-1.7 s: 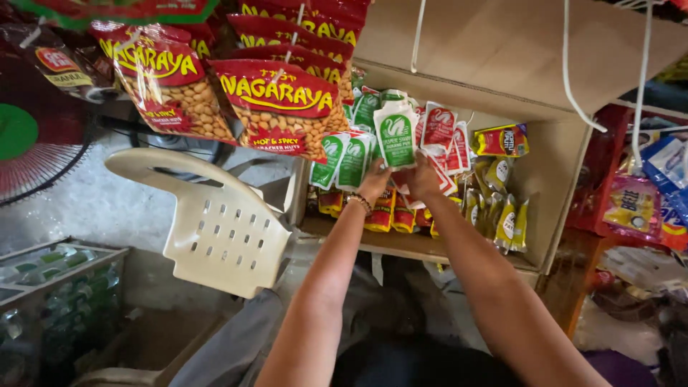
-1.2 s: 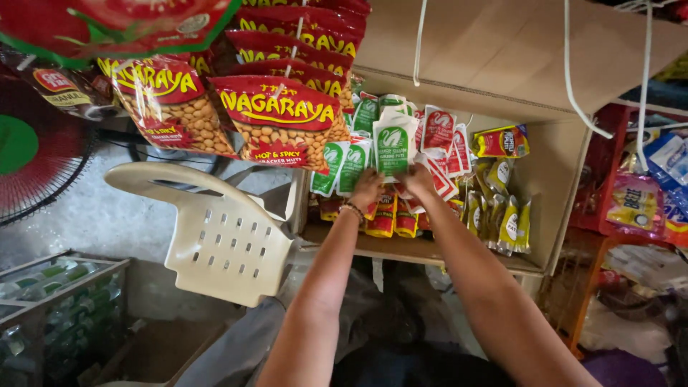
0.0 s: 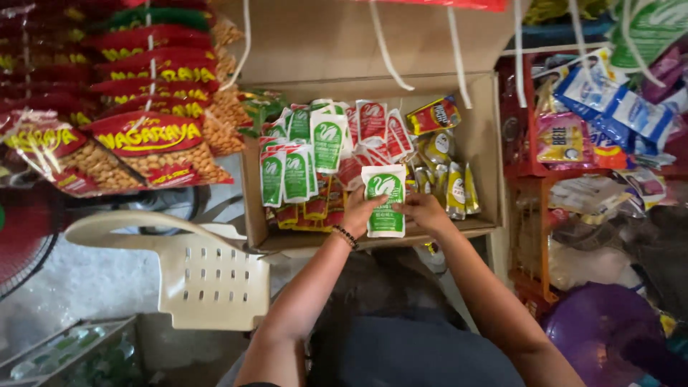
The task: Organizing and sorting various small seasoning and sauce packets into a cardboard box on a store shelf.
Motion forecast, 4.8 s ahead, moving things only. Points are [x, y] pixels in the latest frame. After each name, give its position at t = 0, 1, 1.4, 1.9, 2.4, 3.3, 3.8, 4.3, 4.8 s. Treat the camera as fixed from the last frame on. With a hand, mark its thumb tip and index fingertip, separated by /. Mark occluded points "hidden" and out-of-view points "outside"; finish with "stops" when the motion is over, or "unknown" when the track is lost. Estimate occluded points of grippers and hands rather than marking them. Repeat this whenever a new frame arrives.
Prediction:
green and white Silver Swan vinegar pouch: [385, 201] [637, 144] outside outside outside outside outside [679, 46] [660, 54]
left hand: [387, 197]/[385, 186] [615, 142]/[617, 119] outside outside outside [642, 50]/[626, 35] [596, 72]/[589, 64] [517, 114]/[517, 111] [421, 166]/[424, 162]
right hand: [395, 206]/[397, 207] [639, 133]/[626, 135] outside outside outside outside [656, 37]/[653, 37] [549, 93]/[542, 102] [448, 140]/[446, 144]

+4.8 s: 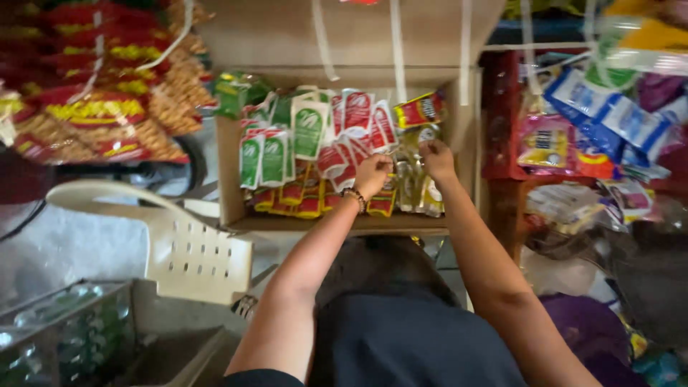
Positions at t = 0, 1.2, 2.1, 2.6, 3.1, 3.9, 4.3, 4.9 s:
green and white Silver Swan vinegar pouch: [307, 129] [316, 133] [316, 135] [304, 216] [309, 215] [383, 204] [473, 195] [675, 174]
left hand: [388, 166]/[392, 162] [323, 192]/[324, 188] [311, 191]/[318, 194] [313, 196]/[324, 197] [325, 202]/[329, 195] [390, 187]/[394, 182] [466, 178]/[470, 169] [624, 159]/[626, 142]
right hand: [421, 143]/[419, 147] [321, 159]/[333, 148] [333, 152]/[336, 156] [329, 217]/[321, 213] [324, 227]/[326, 219] [384, 218]/[392, 212] [452, 211]/[460, 206] [585, 203]/[594, 195]

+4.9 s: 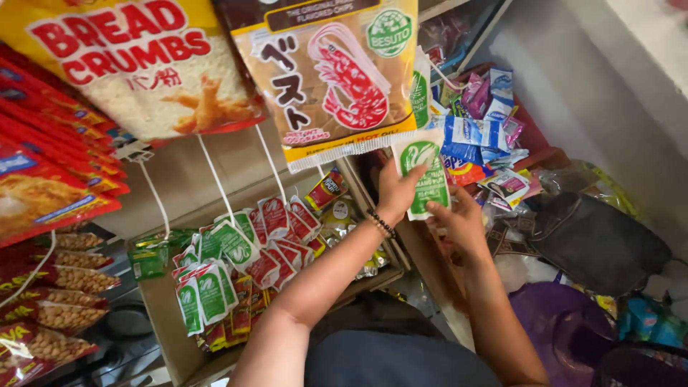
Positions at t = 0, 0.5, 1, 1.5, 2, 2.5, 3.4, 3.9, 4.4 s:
green and white Silver Swan vinegar pouch: [421, 173] [463, 99] [472, 69] [456, 65] [445, 69] [423, 79] [426, 84] [403, 111] [381, 137]
left hand: [424, 165]/[420, 154] [445, 132]/[437, 113] [442, 119]/[434, 105] [442, 122]/[434, 106] [435, 124]/[426, 113] [416, 118]/[398, 106] [412, 145]/[409, 133] [381, 181]/[381, 182] [319, 276]/[322, 272]
right hand: [430, 205]/[436, 194] [452, 174]/[459, 155] [480, 97]/[469, 97] [467, 84]/[462, 93] [459, 84]/[455, 93] [438, 89]/[439, 93] [435, 98]/[436, 102] [396, 160]/[400, 166] [341, 243]/[342, 240]

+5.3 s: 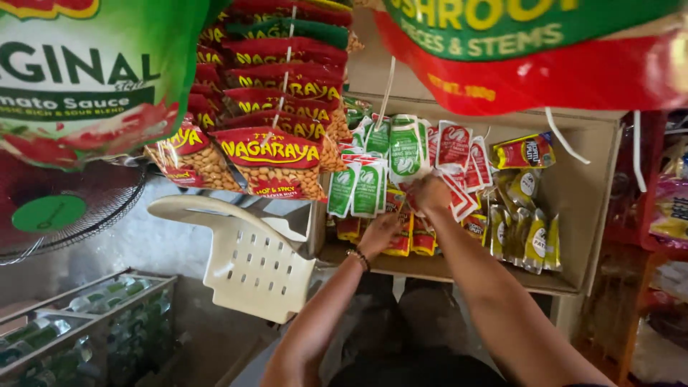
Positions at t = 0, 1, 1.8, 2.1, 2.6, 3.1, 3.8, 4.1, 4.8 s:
green and white Silver Swan vinegar pouch: [406, 151] [405, 151] [405, 223] [408, 222] [444, 283] [491, 267] outside outside outside
left hand: [400, 224]/[401, 224] [391, 230]/[393, 225] [386, 220]/[394, 214] [398, 222]/[397, 225] [443, 275]/[450, 269] [486, 241]/[490, 248] outside outside outside
right hand: [414, 179]/[424, 185] [419, 176]/[426, 177] [403, 246]/[405, 244] [421, 255]/[424, 242] [427, 291]/[433, 255] [481, 285]/[485, 259] outside outside outside

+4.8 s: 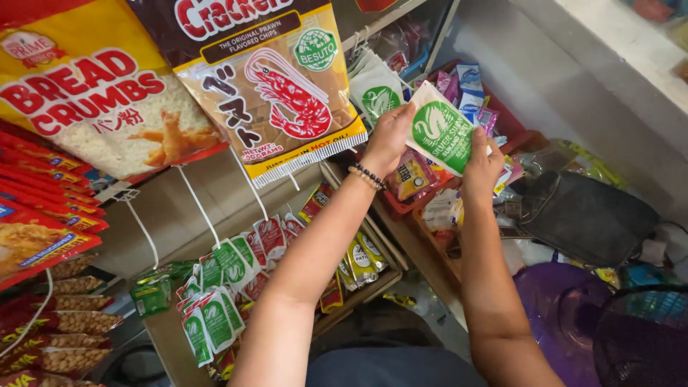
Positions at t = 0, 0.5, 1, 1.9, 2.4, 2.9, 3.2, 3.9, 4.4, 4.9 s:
green and white Silver Swan vinegar pouch: [442, 131] [439, 132] [436, 135] [393, 111] [400, 120] [400, 120] [400, 120] [394, 117] [404, 123] [393, 121]
left hand: [412, 105]/[424, 108] [412, 103]/[420, 113] [418, 87]/[407, 108] [384, 98]/[372, 85] [388, 190]/[365, 155] [328, 283]/[318, 267] [309, 302]/[301, 292] [316, 245]/[310, 238] [385, 126]/[383, 120] [391, 136]/[388, 118]
right hand: [482, 130]/[466, 142] [478, 130]/[464, 139] [474, 134]/[459, 145] [409, 125]/[397, 127] [408, 147]/[393, 152] [389, 177]/[380, 185] [420, 135]/[413, 133] [424, 121]/[422, 121] [427, 137]/[428, 133] [415, 135]/[406, 137]

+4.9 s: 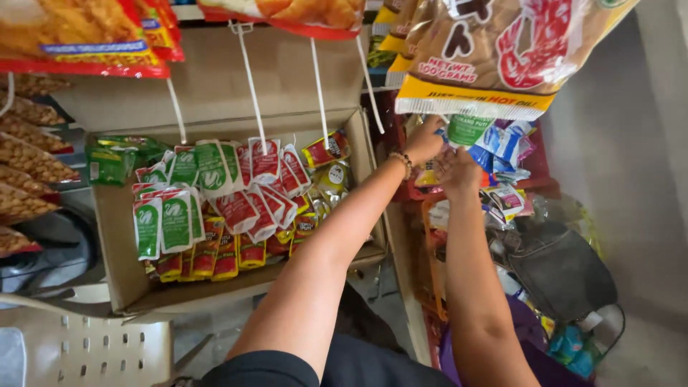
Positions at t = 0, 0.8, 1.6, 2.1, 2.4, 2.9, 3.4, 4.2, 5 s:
green and white Silver Swan vinegar pouch: [469, 127] [500, 95] stops
green and white Silver Swan vinegar pouch: [213, 168] [213, 168] [213, 168] [213, 168] [205, 155] [164, 218] [197, 251] [248, 384] outside
left hand: [440, 136]/[447, 116] [361, 189]/[360, 191] [296, 220]/[297, 218] [270, 218]/[272, 221] [274, 224]/[277, 221] [266, 212]/[277, 216] [279, 223]/[281, 224] [315, 238]/[322, 236] [533, 143]/[512, 154]
right hand: [466, 148]/[457, 145] [378, 167]/[375, 171] [284, 180]/[293, 175] [278, 160]/[294, 161] [278, 158]/[289, 154] [269, 208]/[270, 214] [300, 241]/[299, 242] [341, 235]/[340, 228] [555, 146]/[543, 151]

